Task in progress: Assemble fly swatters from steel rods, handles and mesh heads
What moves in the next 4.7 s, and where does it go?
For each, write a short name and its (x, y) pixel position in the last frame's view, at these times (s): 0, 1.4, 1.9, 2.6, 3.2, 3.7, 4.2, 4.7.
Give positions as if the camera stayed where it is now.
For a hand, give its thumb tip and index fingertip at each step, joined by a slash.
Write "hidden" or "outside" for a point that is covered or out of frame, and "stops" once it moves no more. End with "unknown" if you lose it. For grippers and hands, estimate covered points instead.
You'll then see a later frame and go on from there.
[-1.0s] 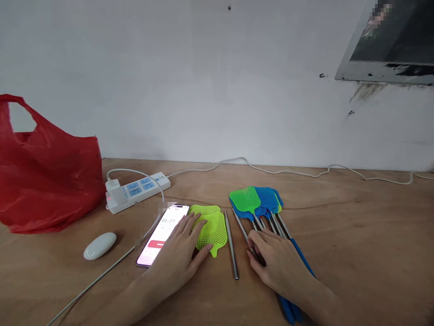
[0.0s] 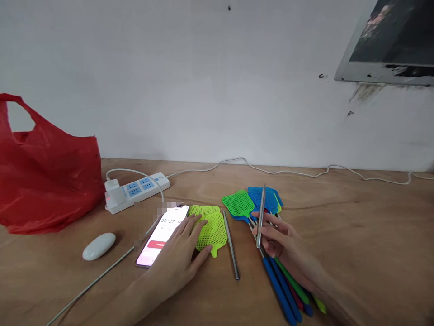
telescopic steel rod: (261, 217) (246, 242) (247, 242) (245, 245) (233, 258) (232, 255) (231, 265) (232, 268)
left hand: (208, 244)/(209, 223) (210, 271)/(223, 267) (219, 265)/(224, 271) (223, 266)/(224, 268) (221, 264)/(217, 274) (214, 263)/(207, 281) (216, 269)/(208, 286) (216, 276)/(205, 294)
right hand: (258, 226)/(253, 216) (264, 219)/(252, 229) (265, 217)/(254, 224) (257, 226)/(246, 238) (246, 251)/(261, 269) (255, 240)/(277, 263) (254, 261)/(258, 271) (248, 265)/(261, 278)

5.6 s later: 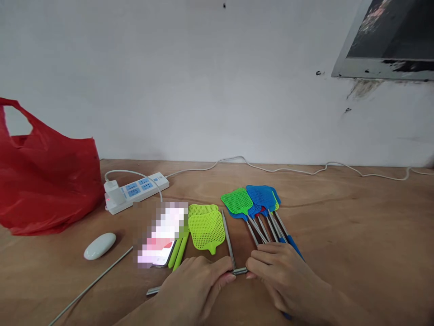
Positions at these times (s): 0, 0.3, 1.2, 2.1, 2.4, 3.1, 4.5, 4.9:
telescopic steel rod: (239, 271) (237, 272) (225, 260) (230, 272) (233, 269) (270, 249) (274, 264) (274, 266)
left hand: (228, 273)/(222, 289) (224, 273)/(215, 290) (194, 266)/(184, 278) (216, 274)/(207, 285) (223, 275)/(215, 283) (213, 243)/(209, 215) (204, 222)/(202, 213) (203, 221)/(201, 214)
right hand: (260, 262)/(261, 284) (265, 261)/(269, 285) (288, 258)/(285, 271) (266, 272)/(264, 293) (265, 268)/(262, 284) (269, 203)/(267, 213) (248, 243)/(236, 249) (244, 250)/(233, 253)

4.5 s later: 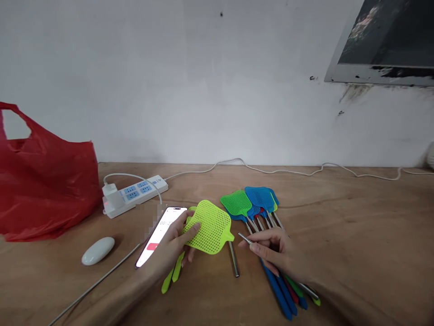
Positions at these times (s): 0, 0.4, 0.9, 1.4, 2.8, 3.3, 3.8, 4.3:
telescopic steel rod: (275, 264) (274, 266) (279, 281) (281, 271) (277, 261) (277, 260) (264, 253) (245, 235)
lime green mesh swatter head: (209, 227) (210, 228) (211, 233) (217, 217) (236, 199) (238, 197) (263, 191) (285, 198)
lime green swatter handle: (178, 265) (178, 265) (178, 265) (178, 265) (190, 269) (202, 257) (214, 257) (207, 276)
left hand: (204, 224)/(202, 215) (204, 223)/(201, 216) (208, 229)/(205, 219) (200, 218)/(204, 213) (194, 242)/(197, 248) (207, 257)/(203, 260) (216, 260)/(218, 257) (219, 269)/(216, 266)
right hand: (248, 244)/(236, 250) (244, 251)/(234, 254) (241, 253)/(234, 273) (245, 242)/(239, 259) (254, 224)/(245, 234) (255, 222)/(246, 231) (261, 214)/(256, 223) (263, 214)/(256, 218)

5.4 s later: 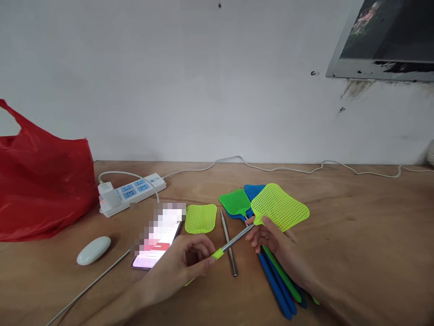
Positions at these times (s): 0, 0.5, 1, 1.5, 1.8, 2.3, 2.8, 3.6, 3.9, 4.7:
telescopic steel rod: (237, 238) (239, 239) (257, 237) (266, 230) (265, 231) (259, 222) stops
telescopic steel rod: (228, 243) (228, 243) (228, 243) (228, 243) (228, 243) (228, 243) (228, 243) (237, 237) (242, 240) (243, 239)
lime green mesh swatter head: (279, 207) (288, 215) (249, 185) (247, 189) (245, 196) stops
lime green swatter handle: (205, 267) (208, 259) (265, 292) (294, 284) (290, 277) stops
lime green swatter handle: hidden hidden hidden hidden hidden hidden (193, 282) (198, 265) (197, 264) (199, 244)
left hand: (220, 261)/(214, 262) (219, 257)/(213, 259) (215, 251)/(213, 259) (206, 247)/(205, 258) (199, 241)/(187, 258) (205, 246)/(192, 264) (203, 252)/(188, 266) (204, 257)/(196, 263) (200, 265)/(195, 267) (193, 245)/(194, 251)
right hand: (263, 215)/(250, 226) (251, 232)/(241, 237) (254, 220)/(256, 229) (261, 222)/(259, 212) (266, 226)/(261, 213) (267, 233)/(259, 221) (259, 227)/(252, 220) (244, 254)/(241, 253) (251, 253)/(240, 246) (252, 253)/(239, 247)

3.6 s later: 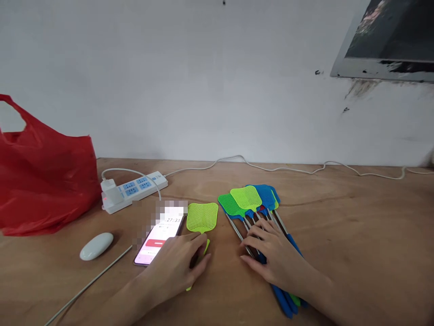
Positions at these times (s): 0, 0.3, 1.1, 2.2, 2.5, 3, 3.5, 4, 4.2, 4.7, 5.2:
telescopic steel rod: (239, 235) (243, 239) (244, 238) (260, 223) (265, 224) (258, 227) (236, 242) (233, 249) (234, 244) (232, 253) (235, 251)
lime green swatter handle: (199, 263) (198, 262) (201, 242) (198, 244) (205, 236) stops
left hand: (206, 255)/(198, 260) (201, 262)/(196, 264) (194, 242)/(196, 248) (204, 242)/(202, 247) (205, 246)/(203, 254) (210, 253)/(205, 257) (212, 262)/(207, 258) (215, 264)/(208, 270) (212, 255)/(209, 265) (217, 260)/(205, 273) (219, 257)/(205, 277)
right hand: (245, 253)/(242, 251) (252, 252)/(241, 245) (253, 252)/(240, 246) (257, 227)/(253, 209) (265, 212)/(254, 227) (271, 213)/(265, 222) (247, 236)/(247, 237) (250, 238)/(243, 239) (248, 237)/(247, 240) (248, 241)/(268, 263) (255, 231)/(274, 259)

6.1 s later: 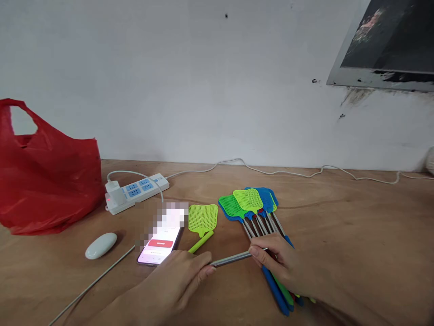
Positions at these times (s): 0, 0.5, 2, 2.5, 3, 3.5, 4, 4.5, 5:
telescopic steel rod: (231, 259) (225, 263) (227, 263) (238, 269) (231, 272) (233, 273) (229, 266) (229, 254) (230, 263)
left hand: (215, 265)/(204, 284) (193, 278)/(183, 295) (202, 267)/(198, 278) (234, 271)/(229, 285) (222, 274)/(217, 286) (215, 276)/(214, 294) (201, 271)/(199, 284) (194, 259)/(190, 268) (205, 266)/(197, 279)
right hand: (248, 247)/(267, 269) (266, 243)/(277, 266) (265, 263)/(265, 271) (251, 273)/(250, 282) (250, 273)/(252, 282) (252, 270)/(250, 281) (273, 262)/(274, 266) (288, 254)/(287, 262) (280, 260)/(276, 268)

